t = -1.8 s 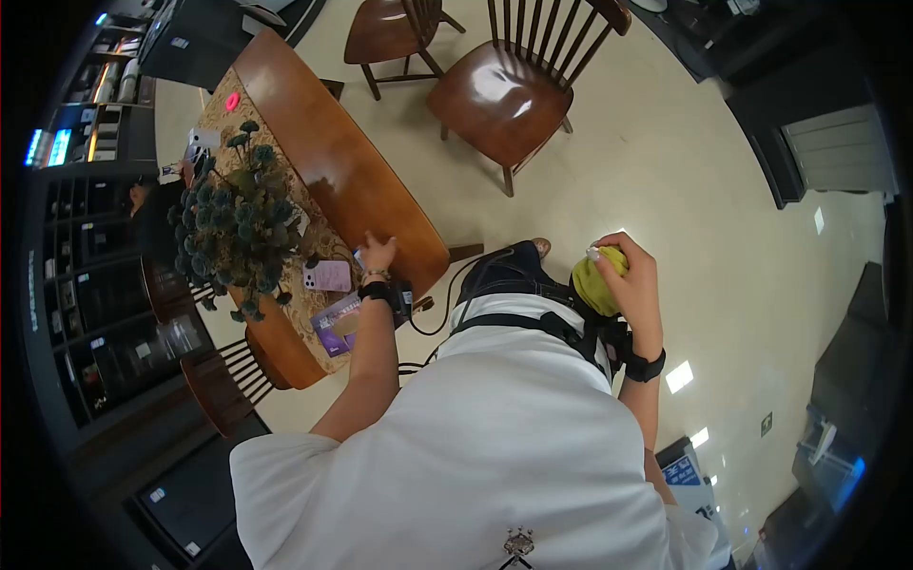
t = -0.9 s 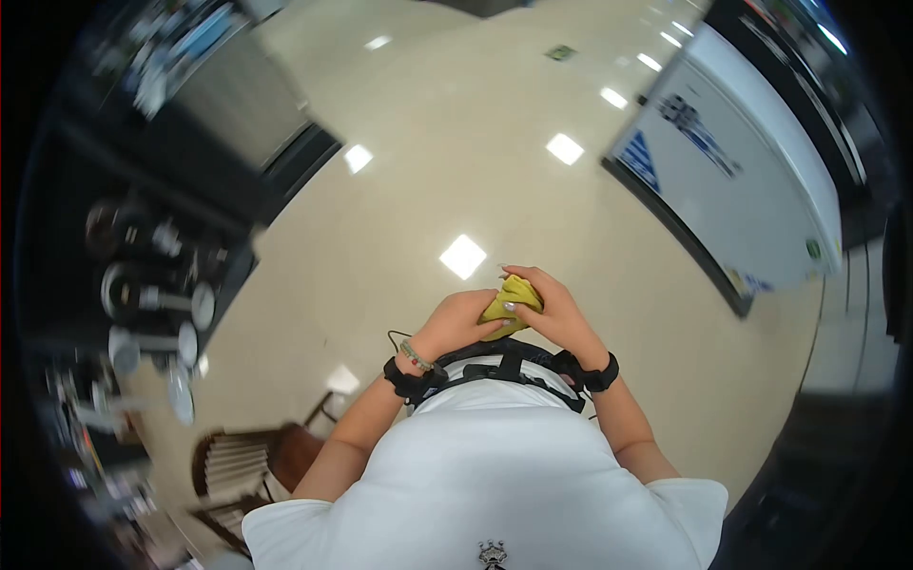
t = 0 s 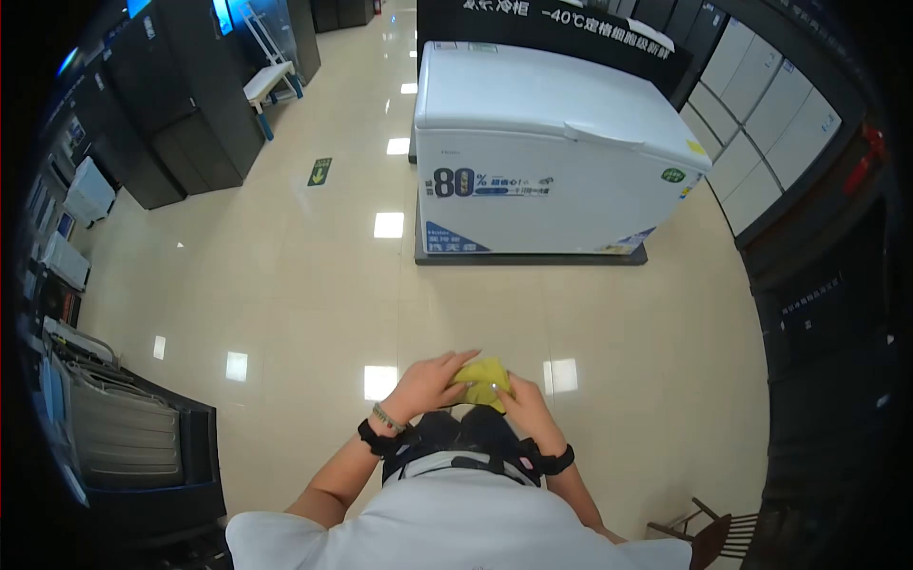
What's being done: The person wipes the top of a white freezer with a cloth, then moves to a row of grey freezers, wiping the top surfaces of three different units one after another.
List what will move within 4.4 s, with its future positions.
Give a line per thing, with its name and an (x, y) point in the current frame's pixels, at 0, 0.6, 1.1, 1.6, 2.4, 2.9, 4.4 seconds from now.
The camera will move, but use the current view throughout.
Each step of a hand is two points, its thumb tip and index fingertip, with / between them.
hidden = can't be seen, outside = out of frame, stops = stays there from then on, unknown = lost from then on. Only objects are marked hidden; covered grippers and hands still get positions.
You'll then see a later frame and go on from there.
yellow cloth with black trim: (482, 382) (476, 239) (491, 109) (478, 114) (458, 81) (458, 88) (452, 124)
left hand: (469, 387)/(475, 357) (472, 233)/(465, 206) (490, 117)/(488, 92) (474, 124)/(486, 108) (460, 88)/(457, 73) (460, 95)/(452, 79) (462, 146)/(443, 117)
right hand: (495, 388)/(493, 376) (485, 229)/(479, 214) (498, 114)/(505, 93) (479, 116)/(485, 104) (458, 87)/(457, 75) (454, 94)/(454, 87) (462, 135)/(454, 115)

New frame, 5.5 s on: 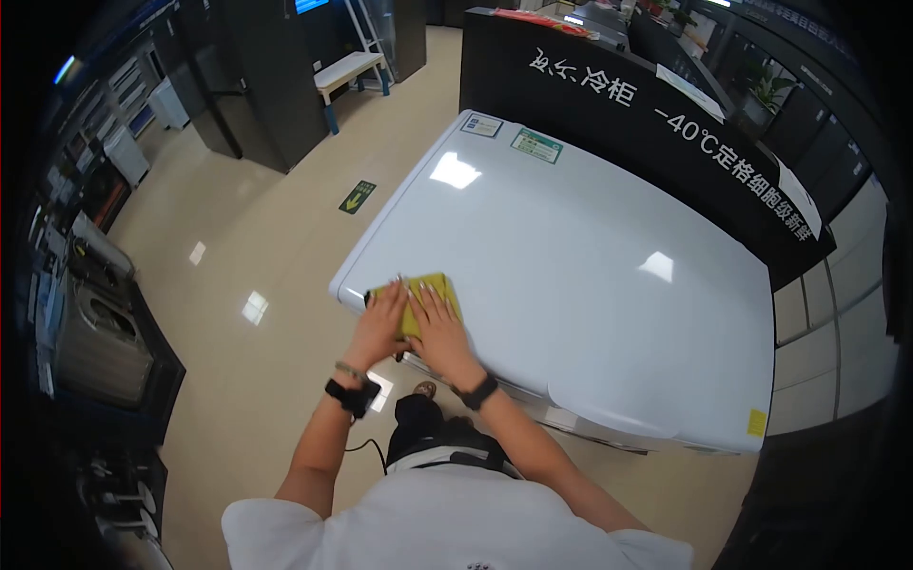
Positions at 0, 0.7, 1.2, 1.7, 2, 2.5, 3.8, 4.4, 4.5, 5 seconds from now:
yellow cloth with black trim: (417, 305) (528, 366) (473, 323) (511, 317) (448, 296) (382, 276) (381, 261) (412, 301) (389, 298) (373, 282)
left hand: (409, 344)/(405, 290) (519, 377)/(529, 347) (434, 291)/(428, 263) (522, 356)/(525, 314) (457, 333)/(454, 292) (378, 305)/(383, 270) (377, 294)/(384, 259) (398, 333)/(418, 305) (370, 328)/(392, 301) (356, 314)/(372, 285)
right hand: (410, 337)/(414, 293) (538, 391)/(541, 359) (503, 324)/(525, 291) (489, 358)/(491, 329) (430, 340)/(421, 311) (350, 290)/(352, 262) (355, 273)/(354, 251) (381, 311)/(389, 288) (356, 312)/(363, 287) (337, 296)/(342, 270)

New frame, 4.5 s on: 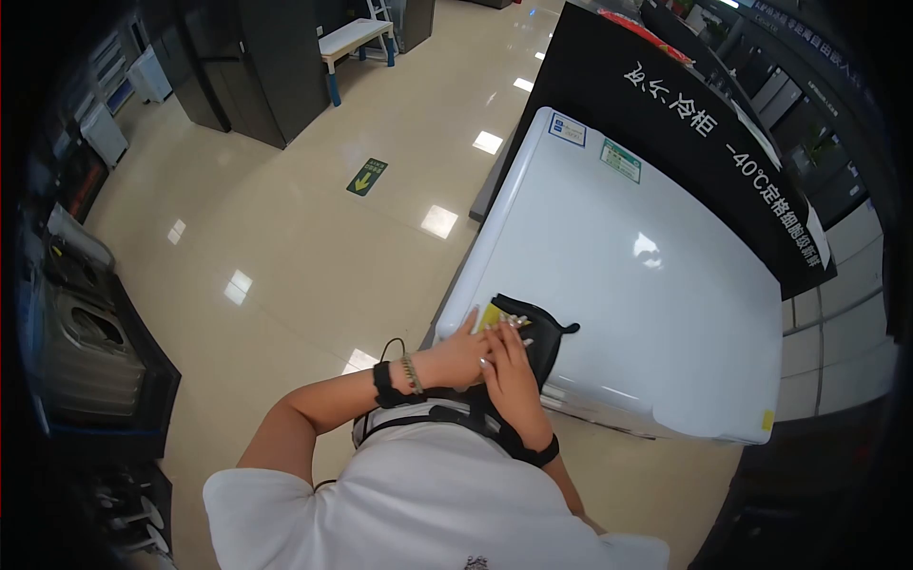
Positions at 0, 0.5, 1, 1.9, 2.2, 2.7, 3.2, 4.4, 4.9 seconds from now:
yellow cloth with black trim: (521, 339) (495, 320) (574, 346) (535, 324) (623, 369) (684, 375) (652, 388) (535, 344) (509, 296)
left hand: (489, 370)/(517, 340) (466, 353)/(486, 320) (553, 388)/(588, 342) (512, 372)/(544, 320) (599, 406)/(635, 361) (675, 406)/(693, 367) (636, 422)/(659, 385) (515, 368)/(534, 335) (486, 321)/(503, 282)
right hand: (487, 360)/(493, 330) (458, 342)/(462, 309) (599, 371)/(628, 357) (524, 352)/(554, 320) (610, 390)/(636, 365) (679, 388)/(695, 365) (637, 410)/(659, 380) (520, 370)/(547, 331) (497, 310)/(518, 278)

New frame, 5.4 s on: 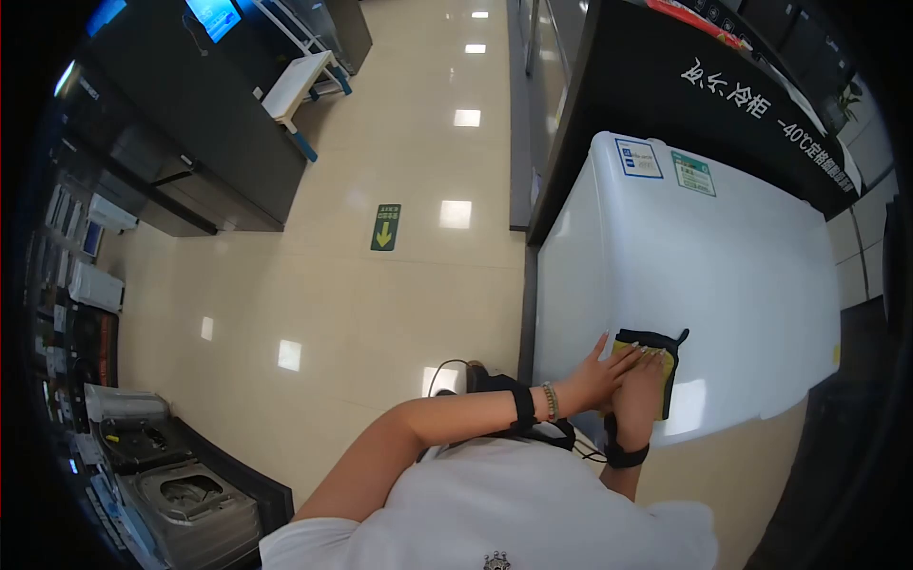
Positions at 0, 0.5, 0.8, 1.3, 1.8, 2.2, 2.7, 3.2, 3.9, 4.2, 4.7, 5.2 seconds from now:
yellow cloth with black trim: (642, 370) (628, 247) (626, 198) (624, 198) (521, 107) (580, 28) (575, 46) (568, 33) (577, 52) (566, 26) (572, 22) (580, 23)
left hand: (617, 398)/(639, 365) (588, 261)/(617, 234) (585, 202)/(614, 189) (597, 186)/(620, 186) (515, 97)/(531, 99) (561, 29)/(577, 24) (555, 38)/(574, 43) (543, 35)/(568, 29) (552, 49)/(581, 50) (546, 26)/(566, 23) (555, 24)/(569, 20) (565, 26)/(578, 20)
right hand: (624, 383)/(646, 354) (613, 241)/(634, 225) (609, 195)/(631, 180) (619, 198)/(635, 194) (526, 97)/(533, 103) (564, 21)/(580, 15) (557, 50)/(578, 46) (554, 39)/(572, 32) (565, 55)/(586, 57) (550, 26)/(571, 26) (559, 23)/(576, 23) (568, 21)/(583, 22)

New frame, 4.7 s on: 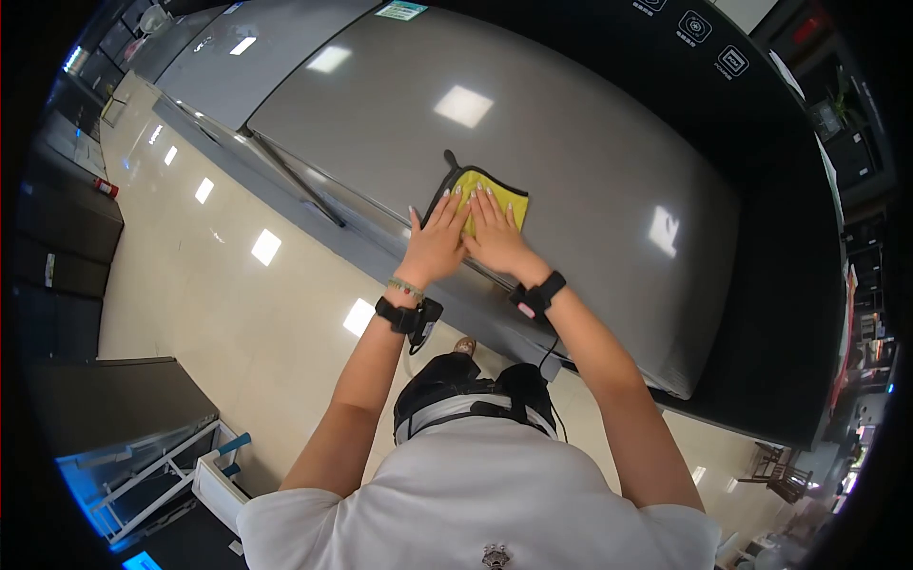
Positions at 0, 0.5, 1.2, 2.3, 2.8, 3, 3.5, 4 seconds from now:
yellow cloth with black trim: (481, 208) (484, 191) (517, 253) (587, 198) (668, 231) (667, 223) (667, 224) (673, 228)
left hand: (462, 245)/(468, 207) (470, 223)/(470, 182) (500, 296)/(510, 246) (572, 220)/(581, 186) (654, 252)/(666, 219) (657, 238)/(666, 210) (663, 239)/(669, 212) (667, 271)/(666, 229)
right hand: (463, 235)/(475, 194) (468, 210)/(478, 175) (505, 294)/(516, 245) (579, 217)/(591, 191) (662, 249)/(673, 224) (662, 240)/(670, 217) (663, 228)/(670, 211) (666, 240)/(673, 218)

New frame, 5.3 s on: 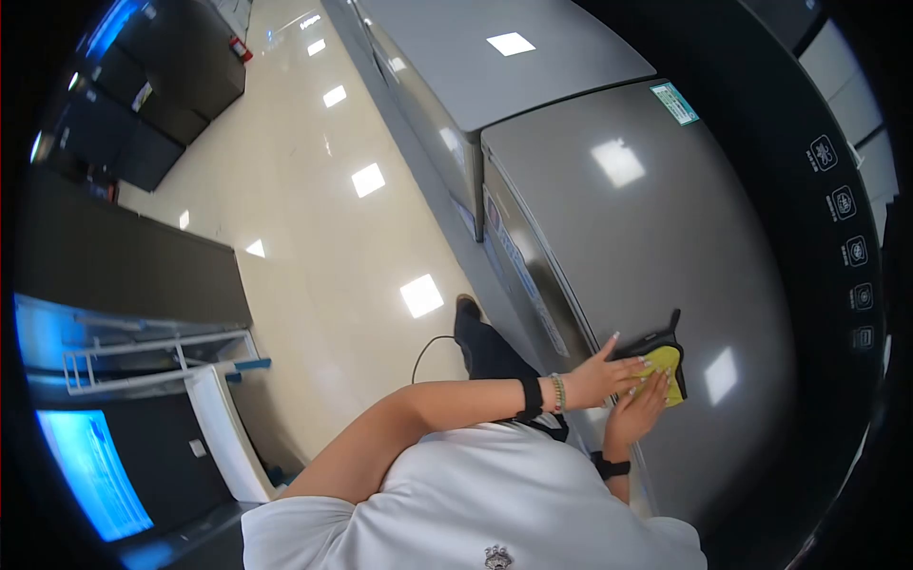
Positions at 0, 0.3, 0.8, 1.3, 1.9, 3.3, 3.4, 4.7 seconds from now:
yellow cloth with black trim: (653, 370) (639, 320) (635, 314) (630, 280) (537, 169) (558, 193) (565, 192) (627, 164)
left hand: (604, 404)/(640, 376) (592, 336)/(624, 325) (585, 327)/(618, 325) (572, 292)/(605, 283) (486, 207)/(518, 176) (540, 147)/(549, 121) (548, 142)/(552, 111) (615, 165)/(623, 142)
right hand: (634, 387)/(660, 369) (619, 337)/(645, 320) (622, 333)/(646, 317) (608, 295)/(636, 277) (519, 188)/(539, 159) (602, 199)/(604, 199) (599, 197)/(612, 195) (610, 171)/(628, 154)

